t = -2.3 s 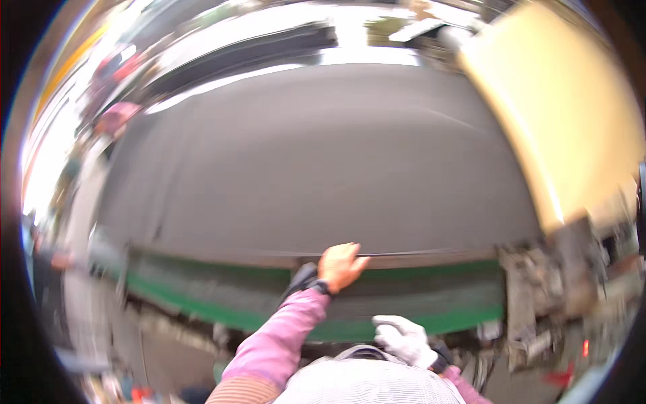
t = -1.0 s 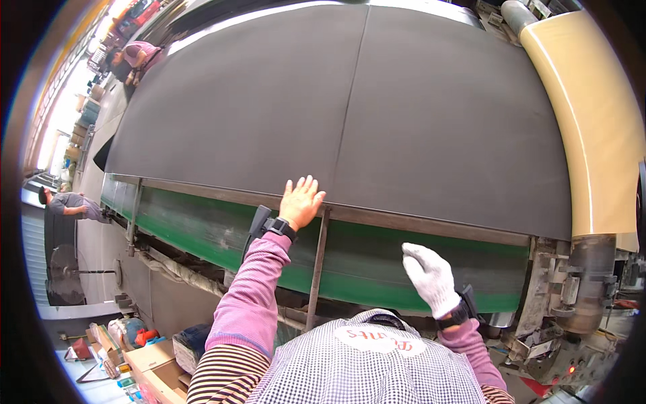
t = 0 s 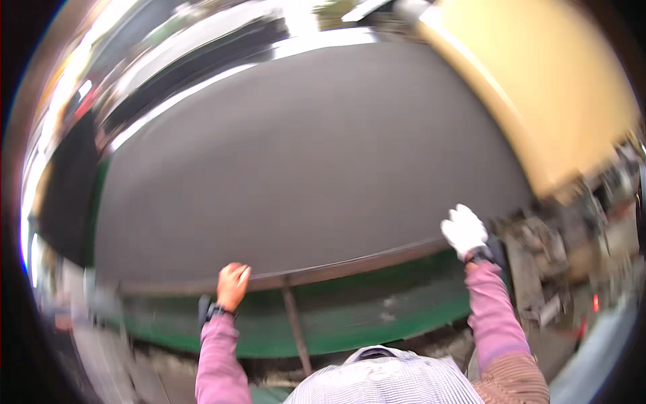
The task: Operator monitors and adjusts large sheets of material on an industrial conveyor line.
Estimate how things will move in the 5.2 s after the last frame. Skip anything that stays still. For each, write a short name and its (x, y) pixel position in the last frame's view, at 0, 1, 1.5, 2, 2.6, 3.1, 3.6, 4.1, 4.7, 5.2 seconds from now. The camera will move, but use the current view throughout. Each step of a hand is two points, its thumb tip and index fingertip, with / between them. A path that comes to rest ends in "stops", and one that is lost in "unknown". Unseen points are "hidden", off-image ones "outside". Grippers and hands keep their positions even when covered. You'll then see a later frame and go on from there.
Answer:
large dark gray sheet: (303, 167) (364, 153) (266, 184) (389, 160) (382, 157) (382, 157) (382, 157) hidden hidden hidden
large dark gray sheet: (69, 192) (69, 192) (69, 192) (69, 192) (69, 192) (199, 196) (164, 228) (397, 161) (394, 154) (363, 150)
left hand: (248, 273)/(247, 269) (276, 263)/(276, 254) (361, 261)/(348, 241) (311, 265)/(291, 239) (304, 265)/(302, 263) (227, 265)/(211, 257) (223, 266)/(220, 268) (280, 272)/(283, 268) (371, 236)/(367, 219) (273, 261)/(268, 259)
right hand: (450, 223)/(457, 219) (418, 319)/(419, 305) (405, 327)/(402, 319) (406, 330)/(404, 319) (413, 325)/(410, 316) (346, 271)/(345, 254) (416, 229)/(414, 218) (463, 218)/(469, 211) (400, 315)/(399, 301) (388, 339)/(383, 327)

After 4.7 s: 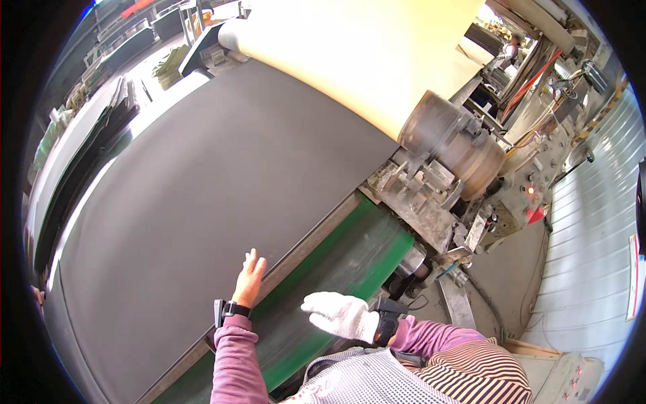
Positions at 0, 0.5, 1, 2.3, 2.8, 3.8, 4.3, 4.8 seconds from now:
large dark gray sheet: (202, 202) (200, 203) (130, 279) (173, 212) (173, 212) hidden hidden hidden
large dark gray sheet: hidden hidden hidden (113, 298) (114, 316) (238, 176) (210, 207) (195, 220)
left hand: (261, 263)/(253, 250) (206, 326)/(203, 327) (231, 308)/(224, 303) (170, 333)/(163, 333) (178, 337)/(178, 340) (243, 289)/(233, 288) (212, 317)/(209, 309) (211, 304)/(201, 306)
right hand: (315, 319)/(308, 308) (324, 343)/(317, 333) (327, 341)/(320, 334) (268, 291)/(259, 281) (288, 235)/(280, 217) (348, 279)/(341, 271) (375, 319)/(368, 310) (378, 348)/(372, 337)

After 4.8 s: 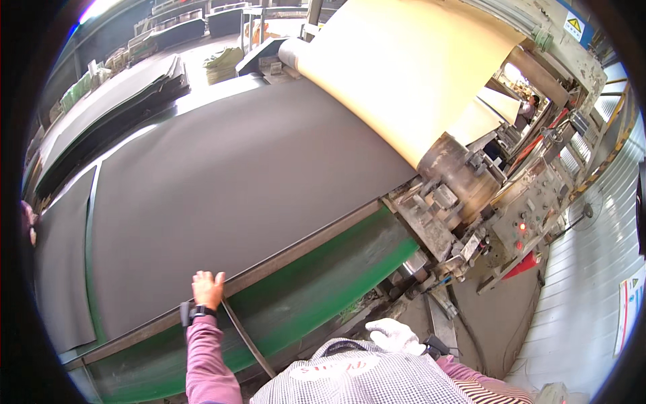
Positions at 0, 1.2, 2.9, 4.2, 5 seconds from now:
large dark gray sheet: (237, 192) (258, 176) hidden hidden hidden
large dark gray sheet: (63, 268) (123, 243) (292, 160) (264, 184) (246, 180)
large dark gray sheet: hidden hidden hidden (84, 246) (113, 253)
left hand: (221, 276)/(208, 277) (174, 298)/(157, 290) (274, 261)/(266, 253) (230, 278)/(224, 270) (195, 275)/(193, 269)
right hand: (375, 336)/(371, 326) (328, 282)/(322, 276) (350, 244)/(346, 235) (336, 308)/(331, 302) (322, 287)/(318, 281)

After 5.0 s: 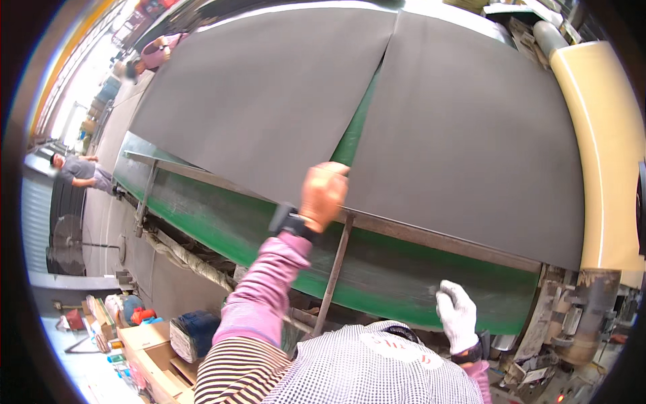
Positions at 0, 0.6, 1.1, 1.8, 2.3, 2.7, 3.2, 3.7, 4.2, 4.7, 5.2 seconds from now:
large dark gray sheet: (257, 101) (347, 100) (455, 126) (547, 169) (486, 154) (394, 119) (515, 167) (528, 154) stops
large dark gray sheet: hidden hidden hidden (238, 49) (238, 49) (238, 49) (238, 49) (238, 49) (306, 101) (302, 105) (466, 134)
left hand: (341, 180)/(343, 173) (247, 161)/(249, 150) (317, 186)/(330, 175) (411, 220)/(415, 205) (326, 189)/(323, 185) (418, 224)/(408, 217) (345, 198)/(342, 194) (363, 208)/(365, 204) (296, 174)/(291, 178) (281, 178)/(275, 182) (338, 202)/(338, 199)
right hand: (441, 296)/(443, 286) (434, 213)/(451, 198) (512, 221)/(517, 217) (543, 246)/(546, 237) (467, 307)/(468, 296) (421, 321)/(418, 316) (420, 314)/(410, 311) (413, 319)/(407, 317) (425, 245)/(428, 229) (490, 234)/(491, 225) (485, 281)/(486, 271)

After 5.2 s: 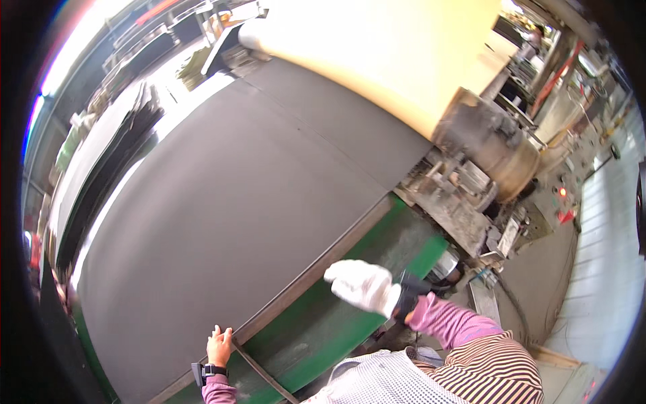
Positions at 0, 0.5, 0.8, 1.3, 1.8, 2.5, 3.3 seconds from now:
large dark gray sheet: (217, 222) (249, 202) (232, 227) (210, 248) (238, 217) (232, 206) (291, 161)
large dark gray sheet: (98, 375) (98, 375) (98, 375) (98, 375) (98, 375) (98, 375) (154, 299)
left hand: (230, 335)/(231, 331) (285, 281)/(290, 272) (256, 298)/(254, 290) (235, 316)/(232, 321) (208, 337)/(205, 331) (270, 303)/(260, 291) (224, 334)/(224, 335)
right hand: (337, 284)/(332, 276) (395, 349)/(387, 340) (420, 353)/(417, 344) (414, 364)/(412, 358) (441, 358)/(443, 355) (439, 342)/(443, 339) (433, 355)/(438, 351)

